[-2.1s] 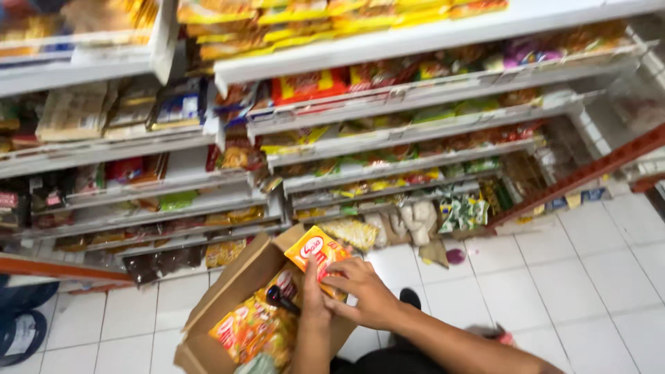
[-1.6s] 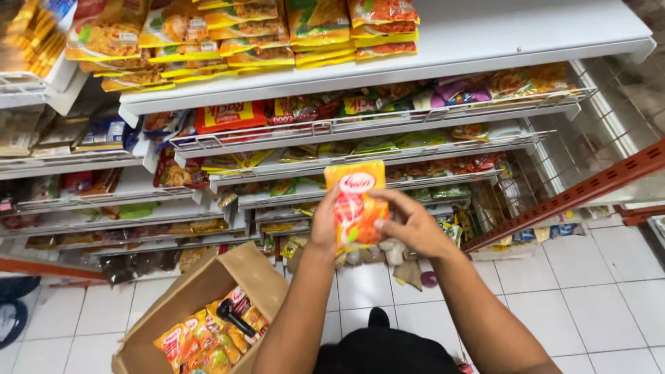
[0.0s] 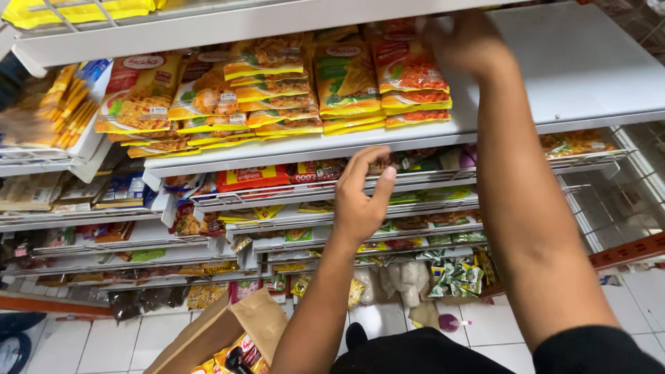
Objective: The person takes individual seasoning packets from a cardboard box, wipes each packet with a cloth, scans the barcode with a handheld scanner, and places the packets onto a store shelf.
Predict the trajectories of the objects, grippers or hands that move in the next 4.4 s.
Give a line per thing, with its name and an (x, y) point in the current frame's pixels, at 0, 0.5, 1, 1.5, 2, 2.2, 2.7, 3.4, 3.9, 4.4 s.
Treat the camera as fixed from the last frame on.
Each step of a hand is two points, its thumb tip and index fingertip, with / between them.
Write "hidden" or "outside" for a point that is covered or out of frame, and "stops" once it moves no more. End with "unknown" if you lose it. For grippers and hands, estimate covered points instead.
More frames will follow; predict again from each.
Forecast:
yellow-orange Sasa seasoning packet: hidden hidden hidden outside (181, 369) (156, 366) outside outside outside outside
left hand: (390, 174)/(386, 155) (343, 287)/(340, 275) outside outside outside outside outside outside outside outside
right hand: (423, 48)/(422, 42) (399, 90)/(393, 72) (271, 361)/(270, 359) outside (184, 366)/(195, 356) (172, 373)/(180, 361) outside outside outside outside

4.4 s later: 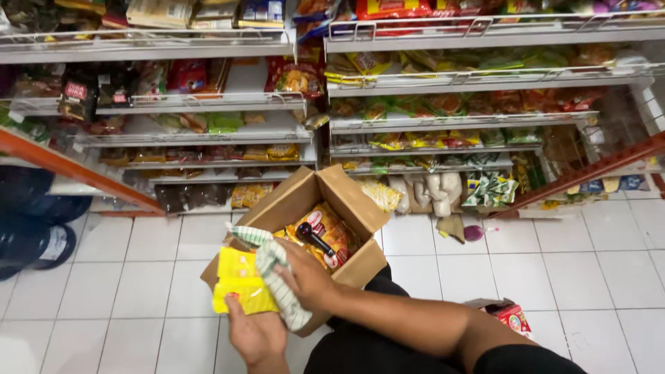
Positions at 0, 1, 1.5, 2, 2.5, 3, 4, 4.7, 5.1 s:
yellow-orange Sasa seasoning packet: (244, 282) (339, 229) (344, 226) (303, 278) (197, 364) (222, 316) (226, 289) (216, 259) (233, 257)
green-and-white checked cloth: (275, 274) (387, 262) (392, 236) (343, 256) (312, 308) (291, 301) (303, 294) stops
black handheld barcode scanner: (313, 238) (313, 238) (313, 238) (313, 238) (313, 238) (313, 238) (302, 205) (311, 253) (311, 270)
left hand: (227, 295)/(240, 265) (320, 236)/(335, 219) (332, 257)/(339, 236) (324, 282)/(323, 258) outside/(188, 346) (213, 321)/(214, 313) (205, 308)/(218, 293) (208, 240)/(223, 239) (224, 239)/(238, 239)
right hand: (277, 267)/(272, 245) (386, 253)/(379, 221) (403, 264)/(393, 248) (360, 296)/(346, 264) (309, 307)/(299, 287) (285, 313)/(274, 284) (298, 213)/(305, 209) (310, 275)/(310, 268) (311, 286)/(308, 275)

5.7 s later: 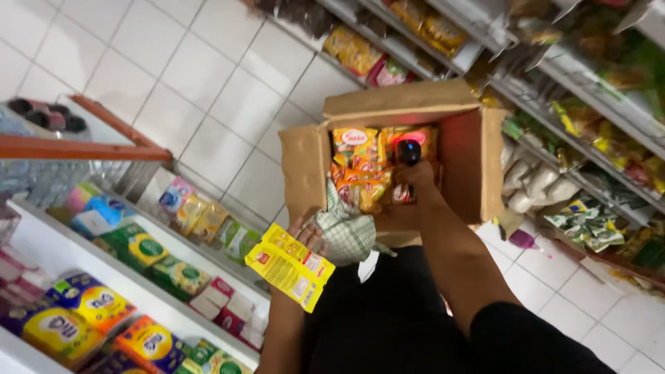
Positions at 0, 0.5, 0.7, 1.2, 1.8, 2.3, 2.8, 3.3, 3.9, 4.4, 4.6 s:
yellow-orange Sasa seasoning packet: (290, 267) (340, 226) (405, 225) (581, 273) outside outside outside outside outside outside outside
black handheld barcode scanner: (408, 156) (401, 198) stops
left hand: (273, 231)/(298, 215) (331, 195)/(382, 177) (423, 202)/(462, 195) (642, 312)/(660, 311) outside outside outside outside outside unknown
right hand: (395, 163)/(406, 162) (403, 211)/(396, 201) (453, 270)/(449, 253) outside outside outside unknown

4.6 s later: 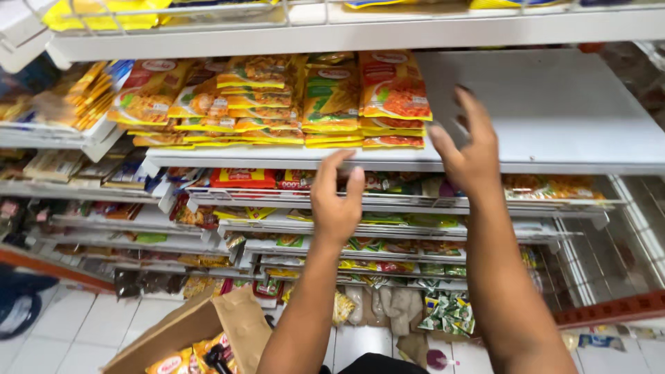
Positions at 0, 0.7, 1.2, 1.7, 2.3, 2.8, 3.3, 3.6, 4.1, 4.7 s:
orange Sajiku seasoning packet: outside outside outside outside (164, 355) (95, 368) outside outside outside outside
left hand: (357, 171)/(350, 154) (283, 333)/(288, 331) outside outside outside outside outside outside outside outside
right hand: (433, 129)/(458, 90) (344, 255)/(344, 251) (208, 371)/(211, 367) (173, 354)/(173, 337) (184, 349)/(182, 337) outside outside outside outside outside

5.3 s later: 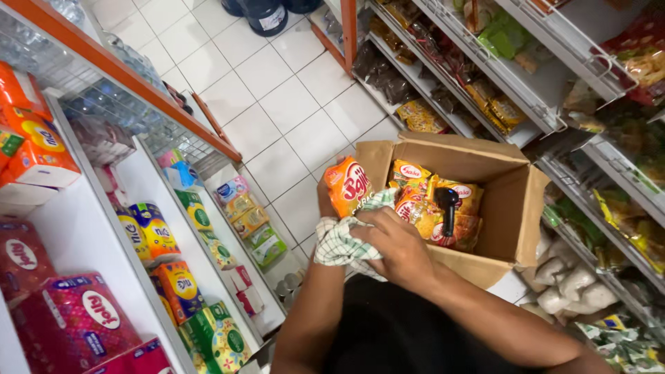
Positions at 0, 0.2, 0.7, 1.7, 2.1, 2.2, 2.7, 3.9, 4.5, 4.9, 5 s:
orange Sajiku seasoning packet: (350, 189) (327, 202) (336, 197) (380, 197) (373, 198) (374, 193) (371, 161) (363, 178) (337, 186) (301, 194) (299, 187)
green-and-white checked cloth: (348, 234) (348, 238) (372, 246) (445, 175) (405, 168) (416, 192) (368, 215) (392, 253) (380, 193) (359, 225) (360, 220)
left hand: (325, 165)/(345, 166) (297, 196)/(321, 178) (299, 198)/(317, 168) (355, 187)/(382, 160) (349, 173)/(377, 151) (340, 171)/(371, 147) (341, 170)/(362, 153) (338, 173)/(355, 160) (315, 181)/(331, 167) (265, 189)/(277, 173) (265, 192)/(275, 174)
right hand: (364, 251)/(355, 228) (364, 245)/(347, 236) (388, 245)/(377, 218) (439, 174)/(440, 148) (400, 172)/(400, 150) (397, 178)/(401, 152) (388, 202)/(399, 179) (411, 252)/(405, 229) (381, 209)/(380, 181) (377, 247)/(366, 225) (380, 239)/(369, 221)

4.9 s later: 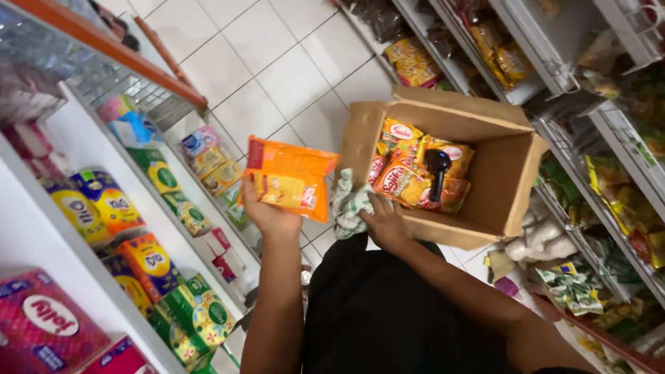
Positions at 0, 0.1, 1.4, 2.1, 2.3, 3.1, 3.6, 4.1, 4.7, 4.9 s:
orange Sajiku seasoning packet: (289, 179) (287, 171) (338, 178) (321, 174) (318, 179) (317, 173) (346, 173) (369, 163) (382, 159) (430, 158)
green-and-white checked cloth: (350, 205) (352, 200) (376, 206) (386, 152) (375, 154) (374, 187) (399, 192) stops
black handheld barcode scanner: (437, 170) (437, 170) (437, 170) (437, 170) (437, 170) (437, 170) (437, 170) (441, 155) (458, 202) (479, 236)
left hand: (247, 173)/(260, 153) (246, 177)/(258, 155) (321, 181)/(324, 157) (300, 178)/(303, 157) (298, 185)/(300, 162) (296, 179)/(299, 158) (333, 176)/(332, 158) (348, 167)/(354, 153) (366, 160)/(371, 143) (417, 158)/(418, 141)
right hand: (368, 228)/(359, 206) (372, 220)/(362, 201) (380, 200)/(386, 187) (362, 211)/(377, 183) (362, 207)/(369, 188) (381, 200)/(380, 185) (393, 170)/(396, 167) (428, 161)/(438, 163) (462, 224)/(462, 209) (481, 263)/(485, 240)

